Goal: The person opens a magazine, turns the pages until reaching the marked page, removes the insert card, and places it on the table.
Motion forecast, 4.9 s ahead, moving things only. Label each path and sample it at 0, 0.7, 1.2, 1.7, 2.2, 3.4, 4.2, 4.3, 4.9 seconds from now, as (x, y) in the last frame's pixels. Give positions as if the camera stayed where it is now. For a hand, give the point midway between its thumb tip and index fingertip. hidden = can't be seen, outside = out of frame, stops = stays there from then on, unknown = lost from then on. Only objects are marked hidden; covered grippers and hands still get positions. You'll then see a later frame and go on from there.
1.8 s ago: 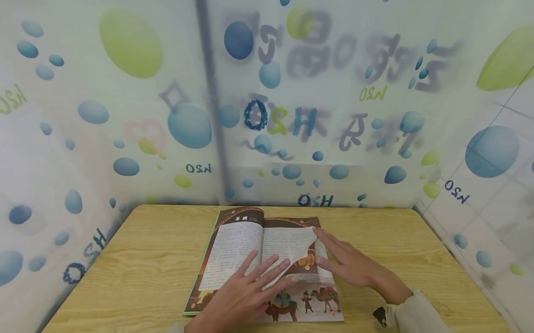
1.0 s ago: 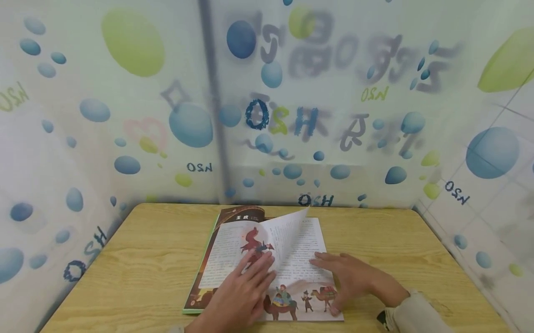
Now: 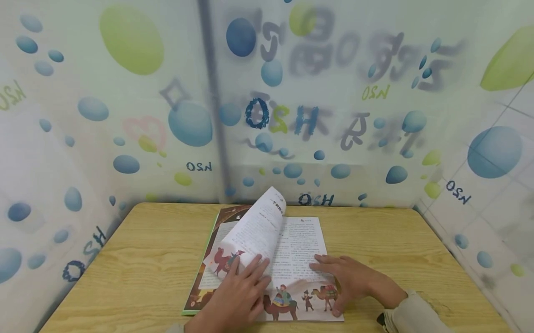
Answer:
left hand: (262, 289) (260, 282) (255, 281) (256, 281) (266, 285) (280, 291) (269, 290) (268, 288) (263, 292)

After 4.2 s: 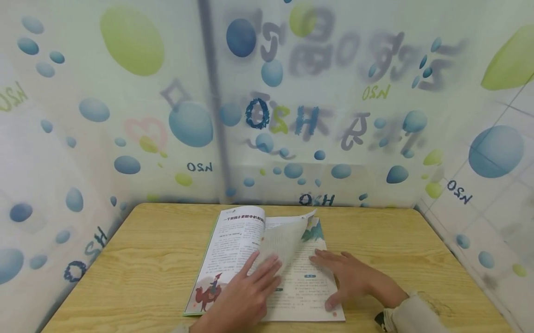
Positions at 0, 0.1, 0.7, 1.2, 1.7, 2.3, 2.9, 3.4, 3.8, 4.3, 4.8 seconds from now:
left hand: (269, 290) (268, 288) (263, 292) (260, 289) (260, 287) (259, 287) (260, 286) (266, 290) (266, 294) (276, 282) (283, 295)

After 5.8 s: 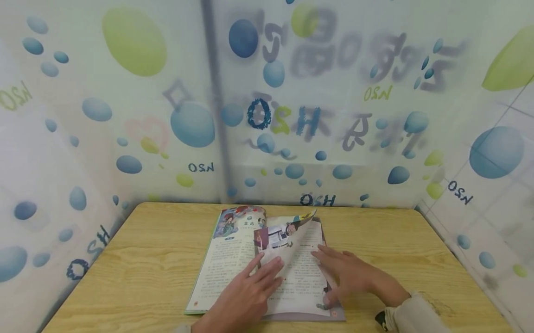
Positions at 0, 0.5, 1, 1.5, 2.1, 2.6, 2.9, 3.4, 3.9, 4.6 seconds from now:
left hand: (269, 295) (267, 291) (265, 291) (262, 287) (261, 281) unknown
right hand: (311, 273) (314, 289) (314, 289) (314, 290) (315, 290) (314, 288) (314, 288) (312, 280) (309, 268) (306, 261)

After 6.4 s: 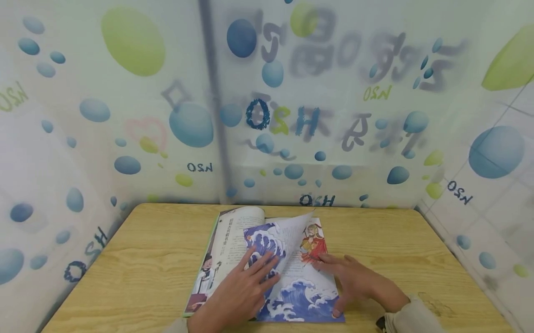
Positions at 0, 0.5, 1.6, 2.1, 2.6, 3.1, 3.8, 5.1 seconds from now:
left hand: (270, 288) (266, 291) (259, 279) (259, 277) (259, 277) (259, 276) (271, 288) (273, 288)
right hand: (316, 288) (317, 289) (317, 289) (318, 289) (316, 285) (313, 281) (306, 264) (310, 260)

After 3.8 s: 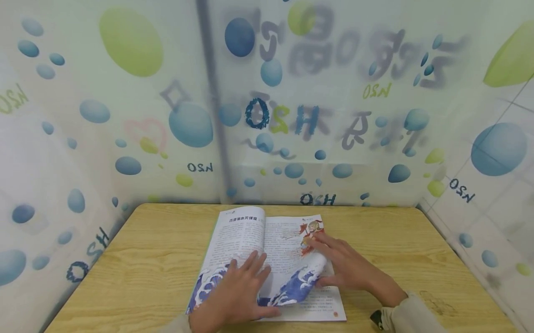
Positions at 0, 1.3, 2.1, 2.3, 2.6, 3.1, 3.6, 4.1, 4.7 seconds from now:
left hand: (271, 287) (273, 287) (264, 289) (263, 291) stops
right hand: (306, 263) (310, 259) (312, 286) (312, 286) (312, 286) (309, 280) (289, 254) (277, 255) (275, 256)

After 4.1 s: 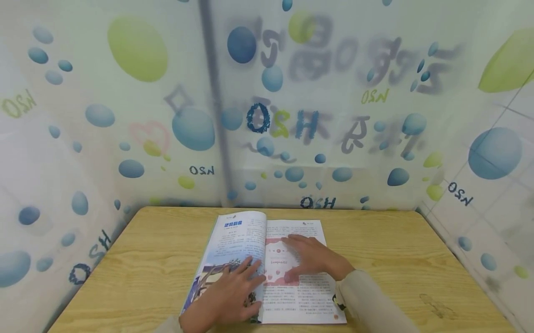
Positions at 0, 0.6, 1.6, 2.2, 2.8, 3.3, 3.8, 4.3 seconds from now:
pink and white insert card: (282, 262) (282, 261) (284, 264) (284, 264) (295, 260) (329, 256) (360, 261) (366, 269)
right hand: (278, 258) (276, 259) (283, 255) (288, 247) (302, 241) (337, 236) (361, 242) (365, 250)

